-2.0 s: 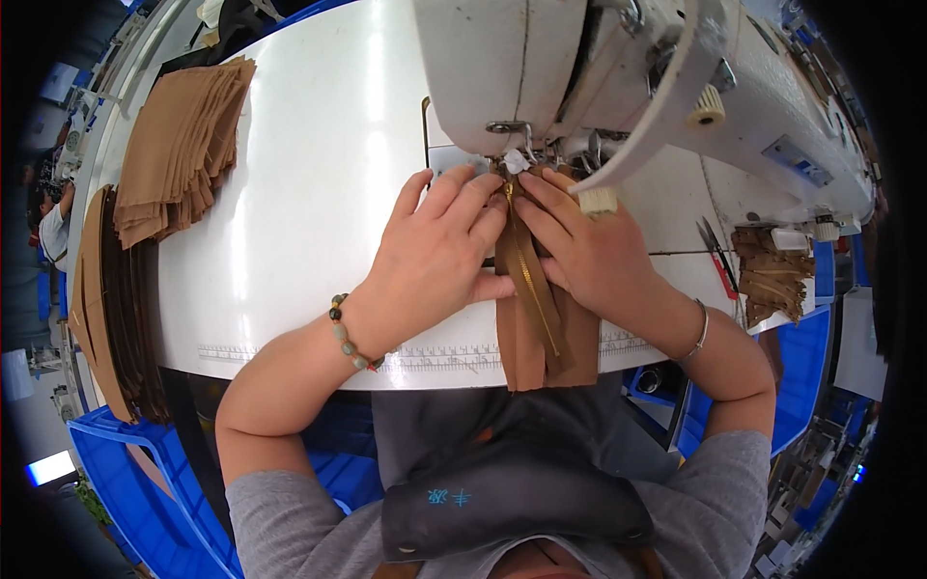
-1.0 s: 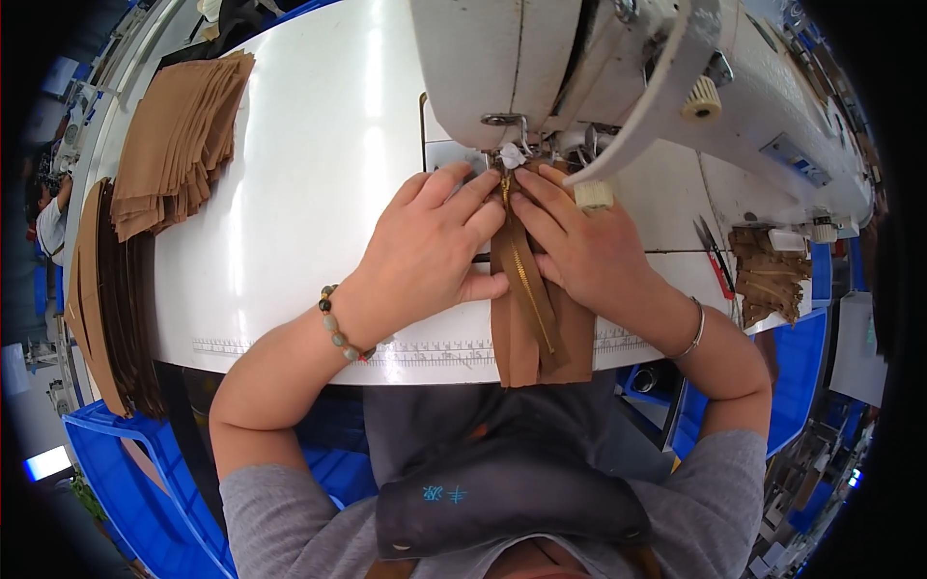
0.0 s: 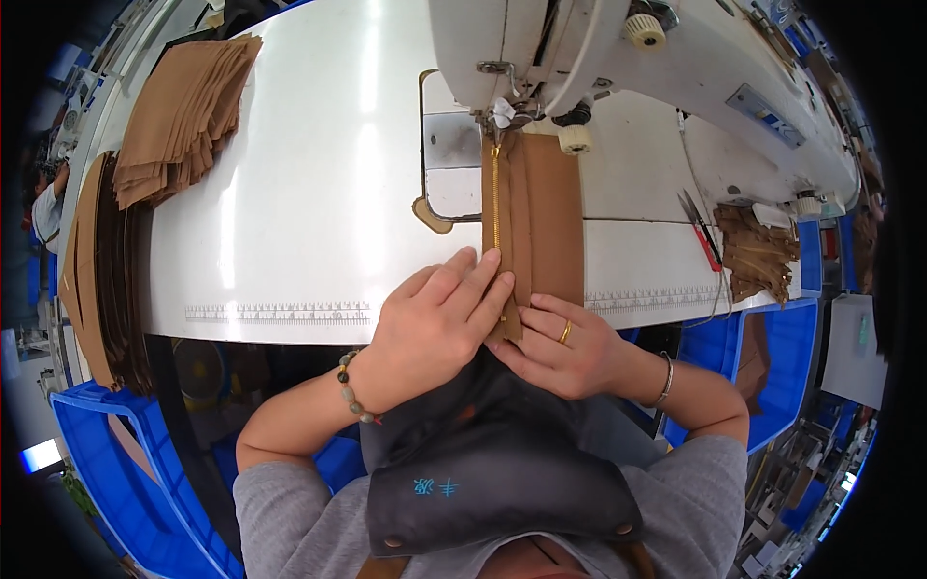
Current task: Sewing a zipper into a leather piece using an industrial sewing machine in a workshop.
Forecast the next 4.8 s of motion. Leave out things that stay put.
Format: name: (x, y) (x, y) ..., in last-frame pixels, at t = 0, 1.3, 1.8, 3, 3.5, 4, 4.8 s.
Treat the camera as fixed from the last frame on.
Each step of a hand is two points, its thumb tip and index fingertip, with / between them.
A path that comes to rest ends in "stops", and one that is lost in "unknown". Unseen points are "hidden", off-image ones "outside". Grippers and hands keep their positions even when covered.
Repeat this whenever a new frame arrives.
brown fabric lining strip: (545, 239) (536, 239) (537, 242) (533, 248) (528, 306) hidden hidden
brown leather panel with slot: (80, 263) (80, 263) (86, 262) (359, 319) (490, 314) (477, 297) (460, 261)
left hand: (475, 316)/(506, 274) (458, 359)/(462, 320) (97, 268)/(85, 271) (344, 410)/(390, 313) (510, 261)/(539, 193) (471, 214)/(485, 154) (452, 147)/(453, 113)
right hand: (520, 354)/(502, 342) (506, 277)/(491, 183) (512, 270)/(498, 177) (497, 277)/(491, 176) (521, 243)/(503, 192) (510, 255)/(501, 184) (518, 248)/(497, 191)

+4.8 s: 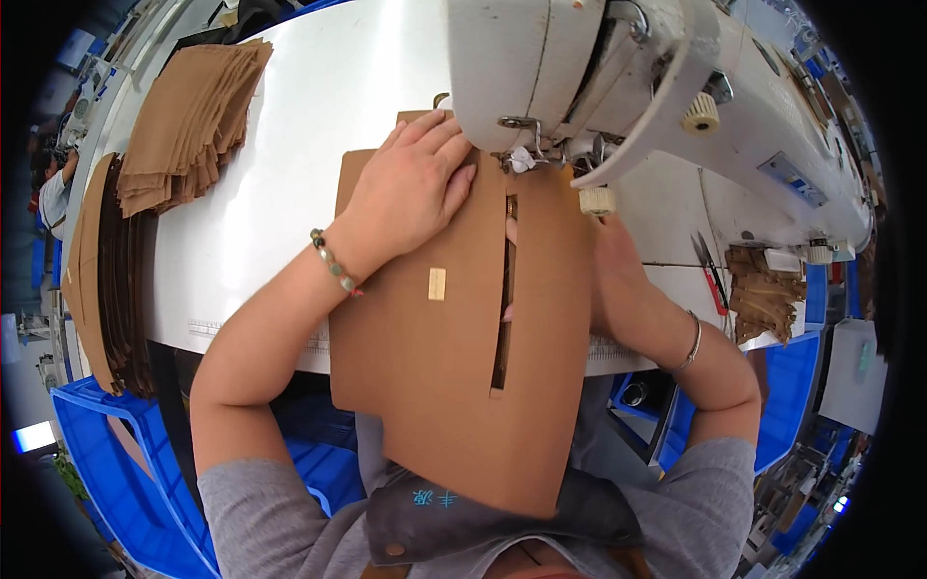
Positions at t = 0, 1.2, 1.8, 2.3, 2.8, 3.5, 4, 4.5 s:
brown fabric lining strip: hidden (585, 347) (584, 355) (584, 355) (581, 357) (581, 343) (590, 325) (591, 293)
brown leather panel with slot: (466, 297) (461, 277) (460, 276) (460, 275) (460, 275) (463, 270) (473, 266) (470, 270)
left hand: (465, 175)/(468, 139) (473, 238)/(500, 194) (473, 235)/(500, 192) (472, 234)/(498, 192) (482, 229)/(497, 195) (493, 252)/(497, 195) (497, 246)/(497, 189) (497, 245)/(497, 188)
right hand: (526, 285)/(508, 226) (532, 279)/(508, 225) (533, 278)/(507, 225) (534, 277)/(509, 226) (540, 282)/(512, 223) (523, 267)/(525, 197) (542, 260)/(545, 205) unknown

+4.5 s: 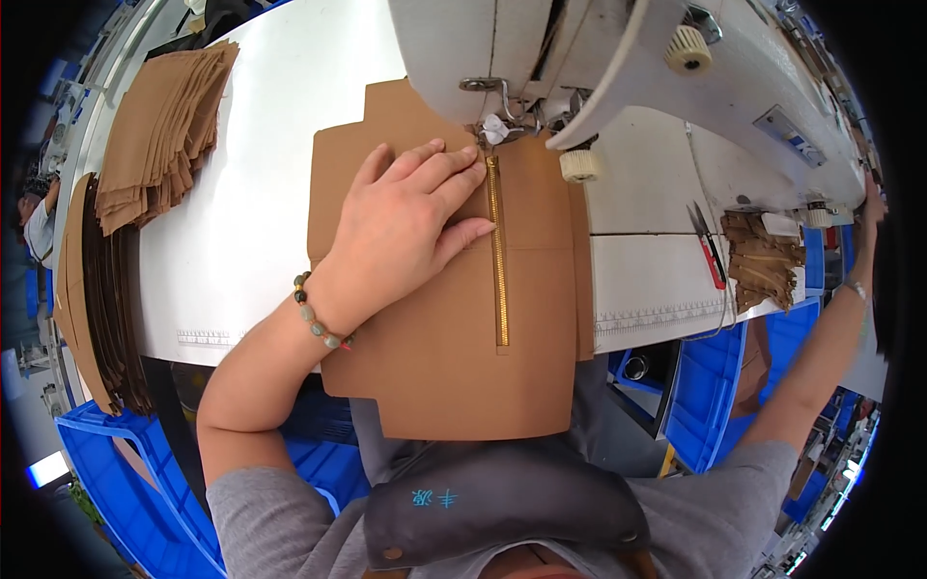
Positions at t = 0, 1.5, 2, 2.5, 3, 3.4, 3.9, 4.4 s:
gold zipper with brown tape: (498, 252) (497, 247) (497, 250) (498, 251) (499, 243) (499, 238) (497, 232) (495, 231)
brown fabric lining strip: (584, 268) (587, 273) (588, 277) (588, 304) (589, 302) (589, 297) (587, 292) (582, 211)
brown leather panel with slot: (452, 253) (449, 249) (449, 252) (453, 254) (454, 249) (453, 244) (451, 237) (450, 230)
left hand: (481, 224)/(476, 166) (486, 235)/(475, 164) (485, 239)/(475, 165) (483, 254)/(474, 186) (485, 253)/(476, 178) (484, 240)/(475, 168) (484, 230)/(474, 158) (487, 393)/(498, 310)

